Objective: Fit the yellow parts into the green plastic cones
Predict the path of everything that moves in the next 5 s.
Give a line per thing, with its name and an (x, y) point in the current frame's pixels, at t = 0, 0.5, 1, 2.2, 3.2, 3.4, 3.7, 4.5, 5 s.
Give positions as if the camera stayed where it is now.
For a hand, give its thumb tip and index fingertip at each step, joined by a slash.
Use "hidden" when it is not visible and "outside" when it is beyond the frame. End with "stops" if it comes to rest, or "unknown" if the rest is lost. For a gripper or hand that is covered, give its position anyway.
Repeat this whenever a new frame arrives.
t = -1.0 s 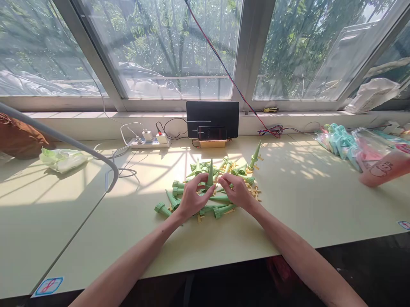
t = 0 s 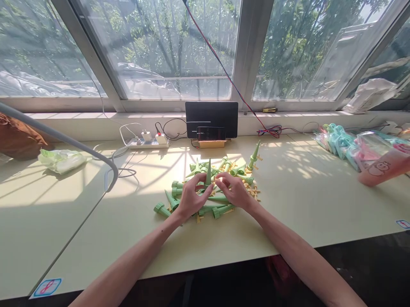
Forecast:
green plastic cone: (208, 175) (209, 175) (209, 174) (208, 173) (223, 186) (228, 193) (207, 173) stops
left hand: (213, 186)/(213, 178) (214, 186)/(212, 179) (214, 186)/(212, 179) (211, 184)/(210, 175) (214, 194)/(222, 188) (218, 199)/(229, 194) (204, 179)/(207, 173) (212, 183)/(211, 173) (213, 184)/(211, 174)
right hand: (217, 183)/(216, 182) (218, 182)/(217, 185) (217, 184)/(216, 184) (222, 178)/(222, 188) (222, 187)/(219, 192) (223, 188)/(220, 192) (217, 183)/(212, 181) (214, 184)/(214, 180) (216, 181)/(216, 182)

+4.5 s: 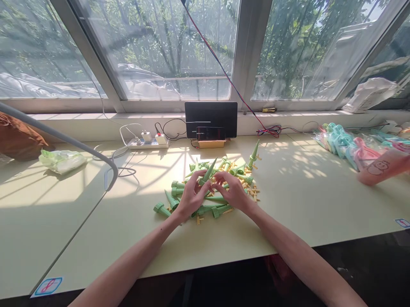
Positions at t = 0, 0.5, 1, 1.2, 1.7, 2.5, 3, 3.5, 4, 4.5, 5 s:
right hand: (214, 184)/(213, 180) (216, 181)/(215, 182) (215, 182)/(215, 181) (215, 182)/(215, 182) (213, 184)/(212, 183) (213, 184)/(213, 183) (214, 183)/(216, 187) (213, 184)/(214, 185) (214, 183)/(215, 188) (214, 185)/(213, 187) (213, 185)/(212, 183)

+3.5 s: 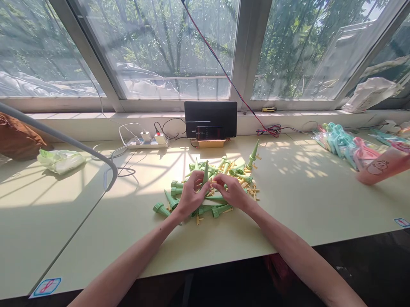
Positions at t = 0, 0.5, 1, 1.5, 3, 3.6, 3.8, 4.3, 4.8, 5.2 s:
green plastic cone: (206, 175) (206, 175) (206, 175) (206, 174) (207, 174) (208, 175) (209, 176) (211, 183) (239, 174) (257, 168)
left hand: (212, 183)/(208, 179) (212, 183)/(209, 180) (211, 183)/(208, 179) (211, 183)/(209, 179) (210, 183)/(208, 177) (210, 183)/(208, 178) (211, 184)/(208, 178) (213, 189)/(215, 183) (231, 221)/(229, 226) (231, 218)/(225, 225)
right hand: (213, 184)/(213, 184) (214, 183)/(214, 188) (213, 185)/(212, 187) (213, 185)/(212, 183) (212, 186)/(212, 184) (213, 185)/(214, 188) (216, 180)/(220, 192) (218, 179)/(217, 181) (223, 173)/(223, 176) (261, 160)/(264, 167)

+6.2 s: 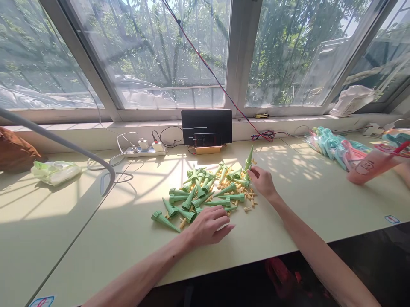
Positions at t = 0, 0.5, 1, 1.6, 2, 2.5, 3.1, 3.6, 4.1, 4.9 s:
green plastic cone: hidden hidden hidden hidden hidden (214, 183) (215, 183) (211, 183) (219, 190) (224, 197)
left hand: (232, 226)/(226, 229) (232, 225)/(226, 228) (232, 224)/(227, 228) (231, 224)/(226, 228) (228, 218)/(227, 223) (216, 195)/(214, 189) (218, 196)/(213, 186) (218, 196)/(212, 182) (224, 206)/(222, 191) (227, 212)/(227, 196)
right hand: (249, 171)/(249, 175) (251, 170)/(251, 174) (255, 168)/(255, 165) (241, 177)/(240, 177) (243, 174)/(239, 172) (225, 193)/(219, 191) (223, 196)/(219, 193) (232, 187)/(229, 182) (247, 176)/(246, 178) (245, 177)/(244, 178)

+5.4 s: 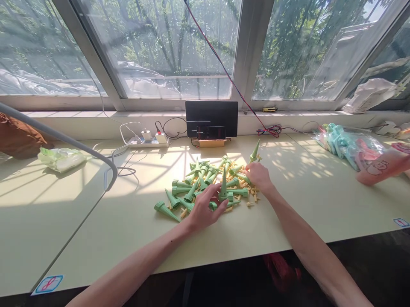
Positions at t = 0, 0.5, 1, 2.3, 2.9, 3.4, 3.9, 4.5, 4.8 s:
green plastic cone: (224, 186) (222, 186) (222, 186) (212, 176) stops
small yellow plastic part: hidden hidden hidden (227, 172) (219, 185) stops
left hand: (227, 202)/(226, 187) (225, 201)/(225, 187) (225, 200)/(225, 187) (219, 189)/(217, 183) (217, 189)/(213, 180) stops
right hand: (245, 172)/(246, 172) (245, 171)/(247, 172) (245, 170)/(246, 170) (229, 175)/(228, 175) (222, 188)/(221, 189) (221, 191)/(221, 193) (224, 188)/(223, 188) stops

